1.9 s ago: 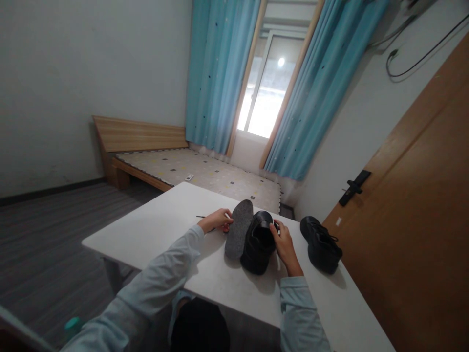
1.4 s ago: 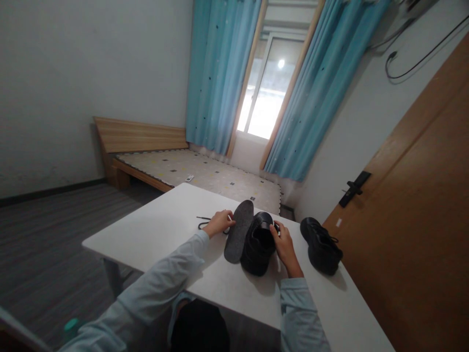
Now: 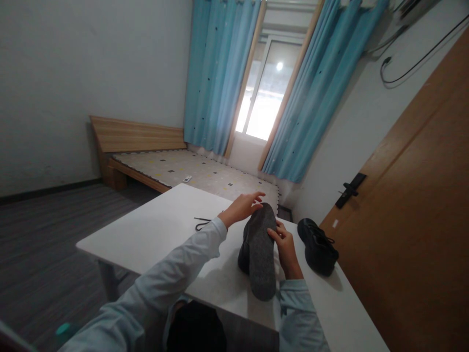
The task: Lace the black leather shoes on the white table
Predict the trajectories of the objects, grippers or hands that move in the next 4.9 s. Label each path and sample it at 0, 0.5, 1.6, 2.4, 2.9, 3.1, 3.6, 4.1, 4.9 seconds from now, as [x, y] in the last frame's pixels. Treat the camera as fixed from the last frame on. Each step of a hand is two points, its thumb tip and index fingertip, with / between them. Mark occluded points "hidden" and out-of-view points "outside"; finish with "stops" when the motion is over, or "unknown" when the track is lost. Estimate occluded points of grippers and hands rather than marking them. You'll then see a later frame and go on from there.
gray insole: [262, 250] [255, 261] [252, 250] [254, 245] [259, 252] [259, 252] [261, 250] [260, 251] hidden
black leather shoe: [244, 254] hidden [250, 256] [249, 254] stops
left hand: [262, 207]/[267, 197] [257, 214]/[264, 215] [261, 236]/[260, 242] [265, 244]/[261, 247] [264, 238]/[267, 241] unknown

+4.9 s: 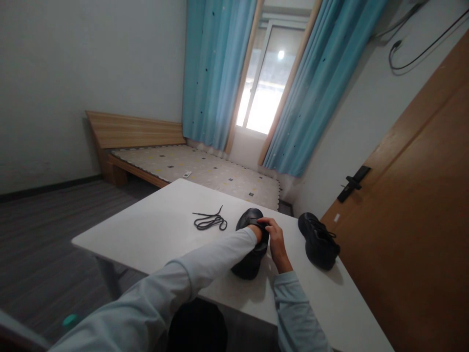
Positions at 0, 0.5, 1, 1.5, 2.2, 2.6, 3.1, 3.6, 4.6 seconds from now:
left hand: [267, 233]/[270, 224] [265, 231]/[273, 223] [268, 231]/[273, 222] [268, 237]/[266, 240] [264, 272]/[252, 252] [266, 220]/[263, 224] [225, 203]/[222, 203] [222, 209]/[221, 208] [245, 216]/[245, 217]
right hand: [267, 227]/[259, 222] [265, 226]/[257, 222] [266, 224]/[259, 219] [267, 224]/[259, 220] [267, 224]/[259, 221] [266, 224]/[259, 222] [260, 227]/[258, 220] [261, 232]/[254, 221] [247, 215]/[250, 217]

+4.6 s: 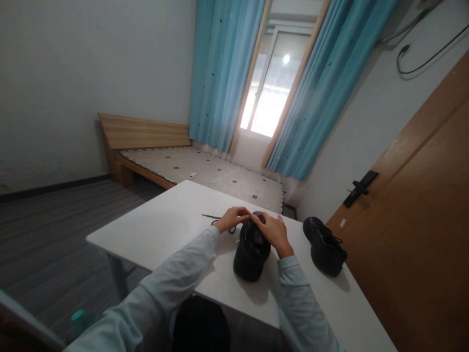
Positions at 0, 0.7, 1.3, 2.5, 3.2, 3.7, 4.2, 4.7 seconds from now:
black shoelace: [229, 228] [233, 226] [233, 225] [221, 221] [224, 221] [227, 222] [238, 226] [235, 226]
left hand: [251, 218]/[251, 219] [248, 216]/[248, 217] [248, 217]/[249, 218] [253, 217]/[251, 218] [258, 217]/[260, 218] [258, 214]/[255, 220] [244, 198]/[243, 204] [255, 207]/[253, 211]
right hand: [253, 217]/[256, 219] [258, 222]/[256, 220] [261, 219]/[257, 220] [258, 221]/[257, 222] [262, 218]/[262, 219] [265, 217]/[263, 219] [269, 222]/[266, 219] [271, 224]/[269, 223]

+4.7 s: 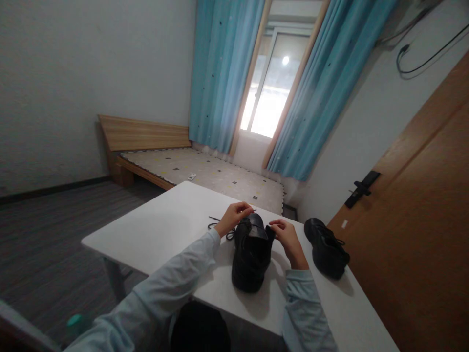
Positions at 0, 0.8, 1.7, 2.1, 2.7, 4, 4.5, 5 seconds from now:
black shoelace: [229, 232] [221, 226] [222, 226] [223, 226] [229, 234] [230, 229] [256, 221] [260, 221]
left hand: [254, 209]/[252, 213] [264, 225]/[263, 227] [266, 228]/[264, 229] [267, 231]/[265, 229] [251, 207]/[254, 212] [230, 211]/[232, 206] [260, 217]/[260, 218] [262, 221]/[260, 221]
right hand: [271, 226]/[269, 225] [271, 226]/[271, 225] [270, 225]/[270, 227] [265, 226]/[266, 234] [280, 223]/[280, 228] [275, 213]/[272, 218] [267, 216]/[264, 220] [264, 217]/[261, 218]

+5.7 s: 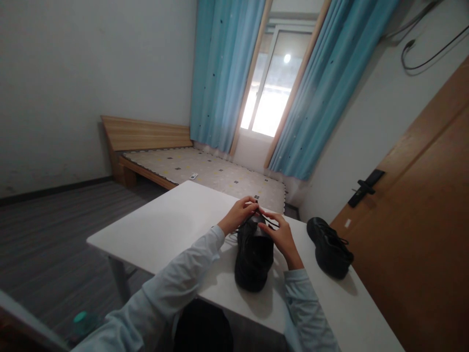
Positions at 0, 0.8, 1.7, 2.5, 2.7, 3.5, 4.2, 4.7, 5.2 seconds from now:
black shoelace: [261, 213] [259, 189] [286, 173] [240, 187] [252, 196] [232, 221] [243, 220] [246, 219] [247, 220]
left hand: [260, 205]/[257, 206] [276, 166]/[271, 165] [317, 106]/[315, 109] [258, 139]/[258, 140] [260, 150]/[258, 148] [250, 217]/[247, 217] [250, 223]/[249, 223] [252, 224]/[249, 223] [245, 223]/[247, 219]
right hand: [260, 223]/[264, 214] [260, 223]/[263, 216] [258, 224]/[269, 211] [259, 224]/[270, 212] [260, 225]/[270, 211] [259, 225]/[256, 223] [260, 222]/[255, 222] [256, 226]/[255, 226] [261, 222]/[259, 225]

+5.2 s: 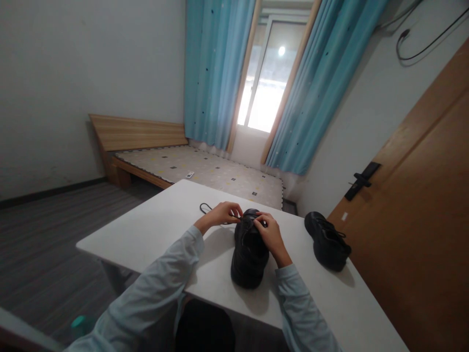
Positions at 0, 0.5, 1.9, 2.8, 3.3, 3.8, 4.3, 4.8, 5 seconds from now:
black shoelace: [241, 219] [239, 215] [271, 222] [266, 232] [266, 234] [266, 236] [212, 219] stops
left hand: [240, 222]/[242, 217] [239, 205]/[238, 210] [256, 224]/[259, 230] [256, 225]/[260, 230] [256, 224]/[259, 229] [257, 224]/[259, 223] [258, 229]/[258, 227] [257, 223]/[256, 223] [250, 207]/[249, 210]
right hand: [256, 220]/[254, 223] [277, 209]/[275, 211] [331, 219]/[329, 220] [264, 225]/[261, 221] [262, 226]/[259, 223] [260, 223]/[257, 218] [259, 222]/[256, 216] [258, 221]/[259, 215] [252, 234]/[254, 212]

